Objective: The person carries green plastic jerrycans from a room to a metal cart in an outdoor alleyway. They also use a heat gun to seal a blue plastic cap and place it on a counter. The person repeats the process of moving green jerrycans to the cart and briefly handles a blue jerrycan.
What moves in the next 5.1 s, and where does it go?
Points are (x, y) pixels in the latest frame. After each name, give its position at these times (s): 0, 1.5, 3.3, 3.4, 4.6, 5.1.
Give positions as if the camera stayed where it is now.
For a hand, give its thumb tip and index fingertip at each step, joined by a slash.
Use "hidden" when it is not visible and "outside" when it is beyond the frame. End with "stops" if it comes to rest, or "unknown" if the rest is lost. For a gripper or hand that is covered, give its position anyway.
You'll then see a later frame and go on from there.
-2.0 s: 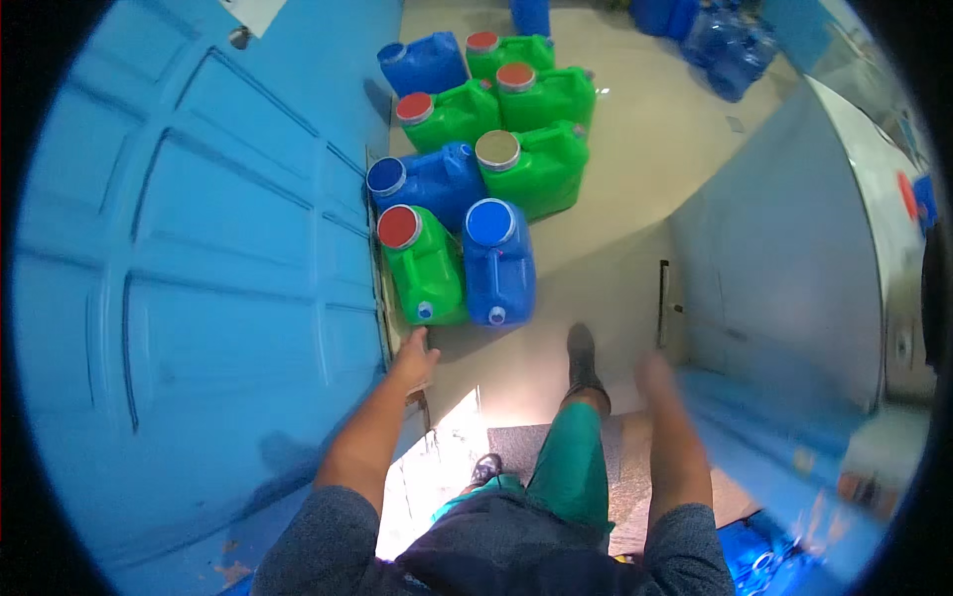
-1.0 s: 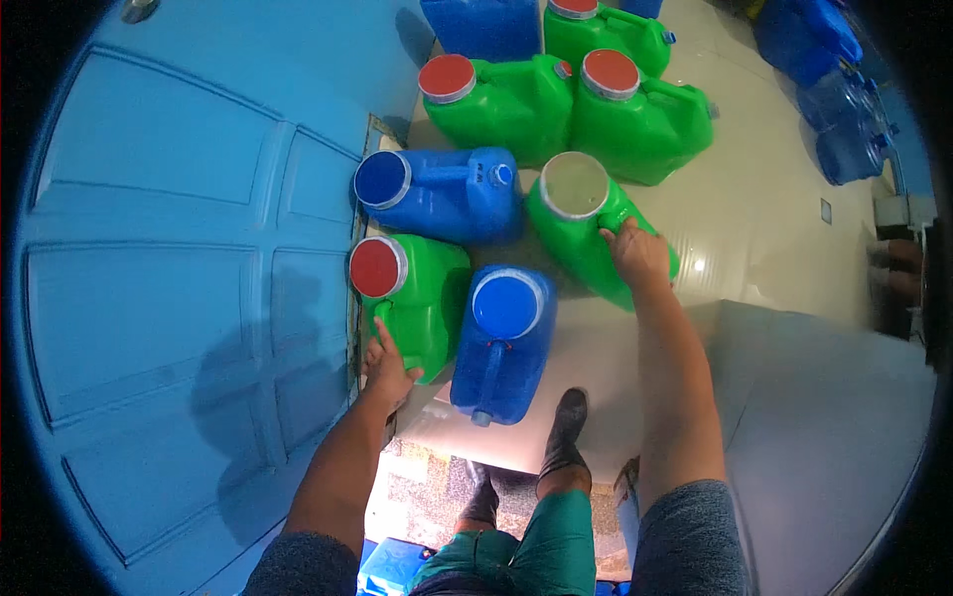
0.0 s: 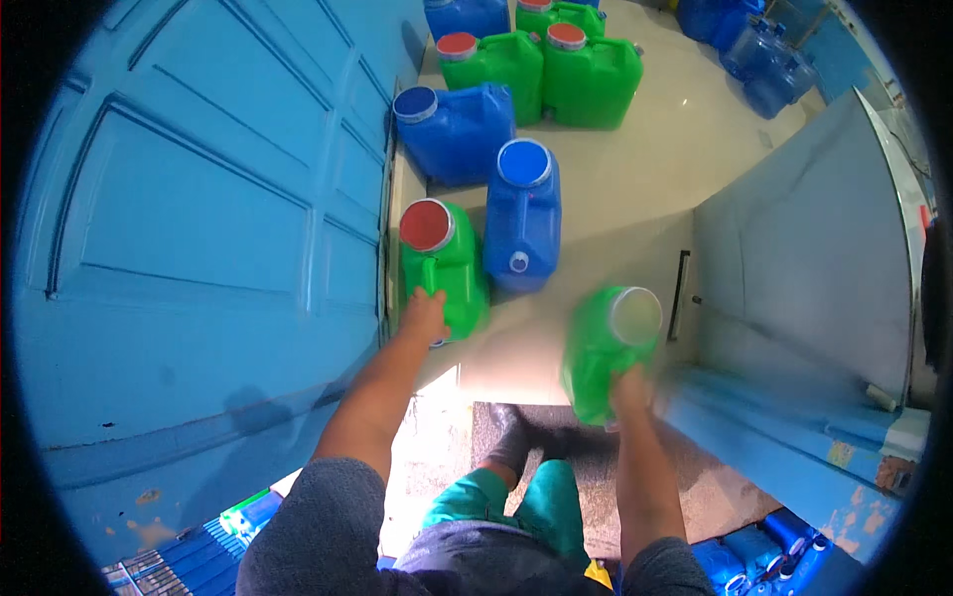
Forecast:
green jerrycan with red lid: (444, 271) (437, 297) stops
small blue plastic cap: (439, 341) (435, 359) (429, 361) (429, 361) (432, 367) (436, 367)
left hand: (444, 330)/(439, 297) (445, 357)/(420, 361) (438, 354)/(435, 363) (435, 353)/(438, 362) stops

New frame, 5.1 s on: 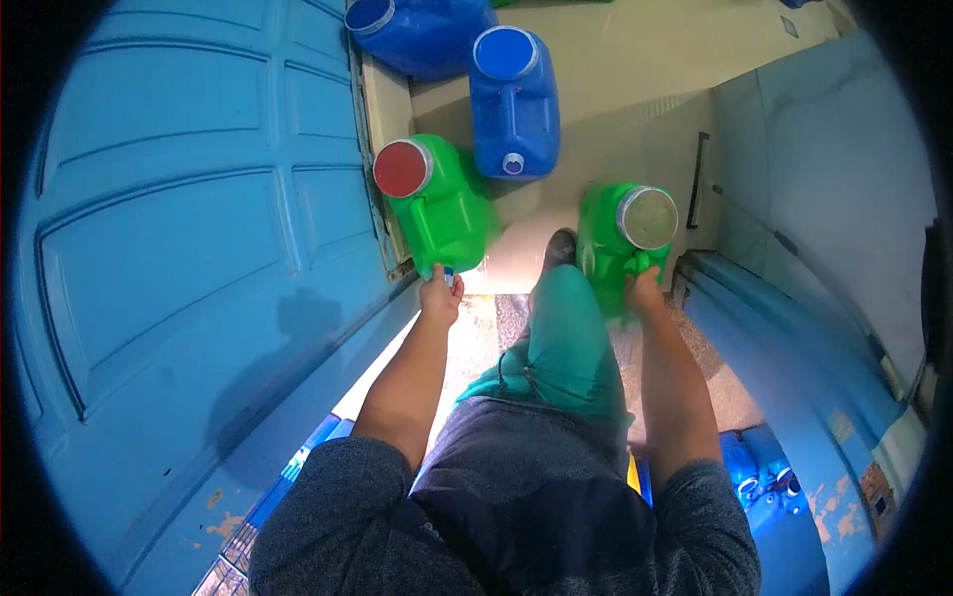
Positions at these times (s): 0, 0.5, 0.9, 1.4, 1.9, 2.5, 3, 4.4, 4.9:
green jerrycan with beige lid: (625, 246) (625, 244) (627, 245) (627, 245) (627, 247) (654, 262) (702, 275) stops
small blue plastic cap: (447, 276) (449, 275) (445, 278) (446, 278) (403, 258) (256, 218) outside hidden hidden
left hand: (436, 264)/(447, 270) (434, 263)/(445, 269) (431, 268)/(448, 274) (437, 268)/(441, 275) (416, 260)/(401, 245) (270, 226)/(260, 198) outside unknown
right hand: (629, 278)/(644, 276) (628, 280)/(647, 275) (629, 279)/(647, 273) (630, 276)/(647, 272) (631, 271)/(636, 270) (644, 296)/(644, 297) (835, 208)/(830, 202) unknown

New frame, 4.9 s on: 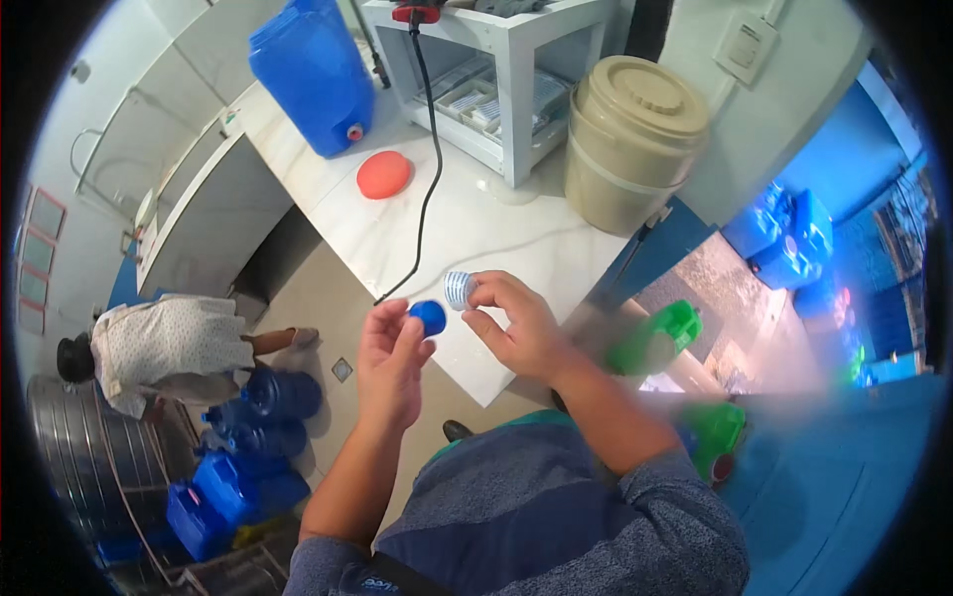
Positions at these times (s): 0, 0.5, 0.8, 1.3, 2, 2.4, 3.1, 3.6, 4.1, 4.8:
small blue plastic cap: (427, 317) (380, 344) (366, 306) (345, 222) (341, 171) (361, 150) (387, 174) (363, 165) (334, 140) (306, 120)
old printed plastic seal: (459, 289) (550, 207) (560, 199) stops
new printed plastic seal sleeve: hidden hidden hidden hidden hidden (439, 153) (400, 190) (400, 152) (331, 139) (302, 128)
red and black heat gun: (417, 10) (417, 10) (417, 10) (417, 10) (417, 10) (417, 10) (417, 10) (417, 10) (417, 10) outside
left hand: (414, 324)/(405, 307) (371, 339)/(369, 325) (366, 310)/(362, 292) (343, 230)/(351, 217) (336, 181)/(346, 167) (348, 168)/(365, 157) (379, 193)/(391, 191) (351, 174)/(361, 162) (332, 144)/(338, 131) (286, 117)/(306, 105)
right hand: (476, 313)/(479, 296) (536, 217)/(555, 196) (488, 201)/(492, 184) (500, 116)/(505, 115) (509, 103)/(517, 104) (438, 155)/(445, 149) (403, 197)/(409, 199) (386, 166)/(399, 167) (326, 156)/(339, 131) outside

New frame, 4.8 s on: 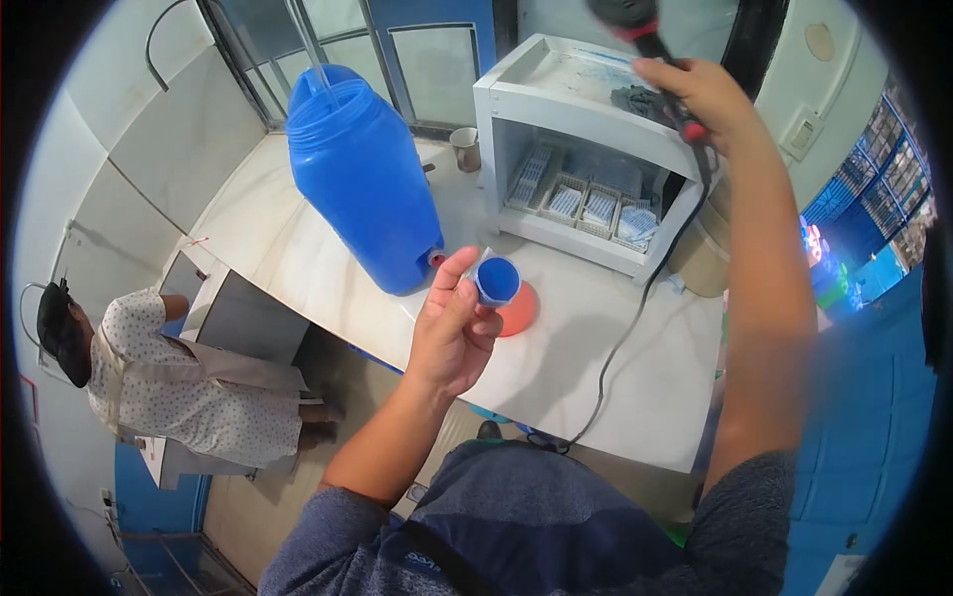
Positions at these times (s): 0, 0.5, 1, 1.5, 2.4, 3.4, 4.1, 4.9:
small blue plastic cap: (496, 280) (519, 253) (567, 215) (586, 220) (554, 245) (480, 312) (529, 357) (774, 454)
new printed plastic seal sleeve: (493, 292) (518, 267) (564, 231) (583, 236) (555, 240) (473, 310) (524, 352) hidden
red and black heat gun: (637, 27) (897, 265) (724, 415) (712, 403) (720, 383) (551, 54) stops
grey cloth: (643, 103) (643, 103) (643, 103) (643, 103) (643, 103) hidden (756, 122) (835, 247)
left hand: (458, 279)/(473, 252) (482, 246)/(501, 228) (515, 209)/(550, 200) (534, 207)/(564, 196) (543, 228)/(537, 213) (473, 318)/(477, 294) (524, 368)/(530, 338) (781, 459)/(762, 438)
right hand: (640, 71)/(654, 82) (843, 428)/(847, 306) (702, 465)/(727, 401) (701, 462)/(724, 407) (707, 442)/(719, 398) (576, 89)/(598, 78) (758, 151)/(764, 140) (771, 460)/(774, 444)

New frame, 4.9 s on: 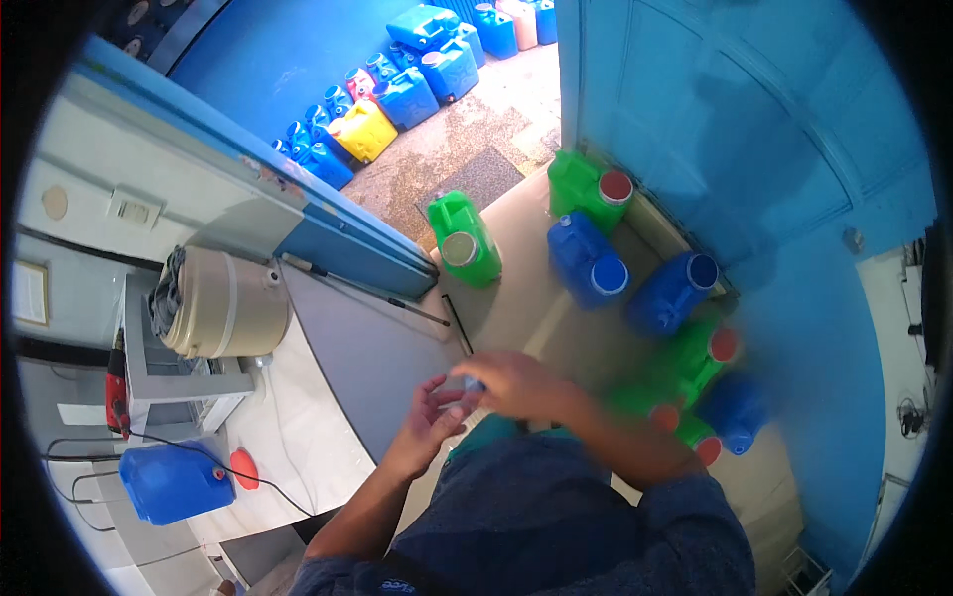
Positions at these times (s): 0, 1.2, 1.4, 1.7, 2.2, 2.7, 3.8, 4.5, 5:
green jerrycan with red lid: (587, 189) (587, 189) (587, 189) (587, 189) (587, 189) (587, 189) (587, 189) (594, 193) (563, 176)
small blue plastic cap: (474, 386) hidden hidden hidden (541, 181) (565, 175) (567, 172) (565, 164) (526, 153)
left hand: (456, 408)/(444, 381) (423, 140)/(415, 148) (452, 77)/(444, 80) (484, 48)/(485, 46) (455, 42)/(461, 42) (453, 31)/(457, 29) (505, 68)/(515, 70) (587, 180)/(605, 178) (548, 167)/(564, 163)
right hand: (474, 396)/(468, 371) (602, 201)/(613, 208) (597, 195)/(604, 203) (599, 179)/(614, 189) (546, 175)/(544, 190) (566, 171)/(566, 183) (569, 180)/(571, 169) (496, 220)/(498, 229) (456, 248)/(456, 241)

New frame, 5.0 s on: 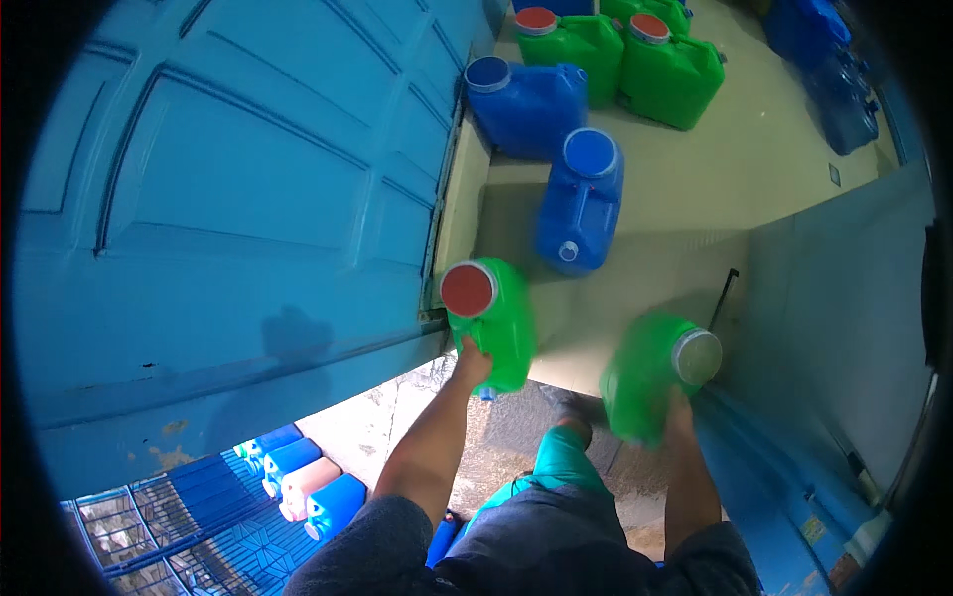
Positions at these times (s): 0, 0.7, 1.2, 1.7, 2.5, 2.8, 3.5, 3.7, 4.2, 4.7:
green jerrycan with red lid: (488, 325) (473, 447) (441, 546) (396, 528) (261, 444) (233, 406) (181, 355) (177, 341) (168, 322) (165, 307)
green jerrycan with beige lid: (658, 377) (661, 367) (592, 373) (437, 391) (280, 324) (244, 304) (211, 288) (199, 282) (182, 272) (169, 267)
left hand: (487, 354)/(467, 338) (471, 443)/(479, 474) (439, 534)/(467, 553) (397, 530)/(421, 538) (265, 447)/(280, 452) (242, 414)/(246, 417) (186, 360)/(187, 362) (182, 346)/(183, 347) (171, 325)/(173, 327) (167, 308)/(170, 311)
right hand: (677, 385)/(666, 392) (676, 364)/(668, 376) (595, 387)/(621, 390) (438, 414)/(467, 415) (270, 335)/(279, 323) (236, 313)/(243, 306) (203, 295)/(208, 290) (192, 289)/(197, 285) (175, 282)/(180, 278) (163, 277)/(166, 276)

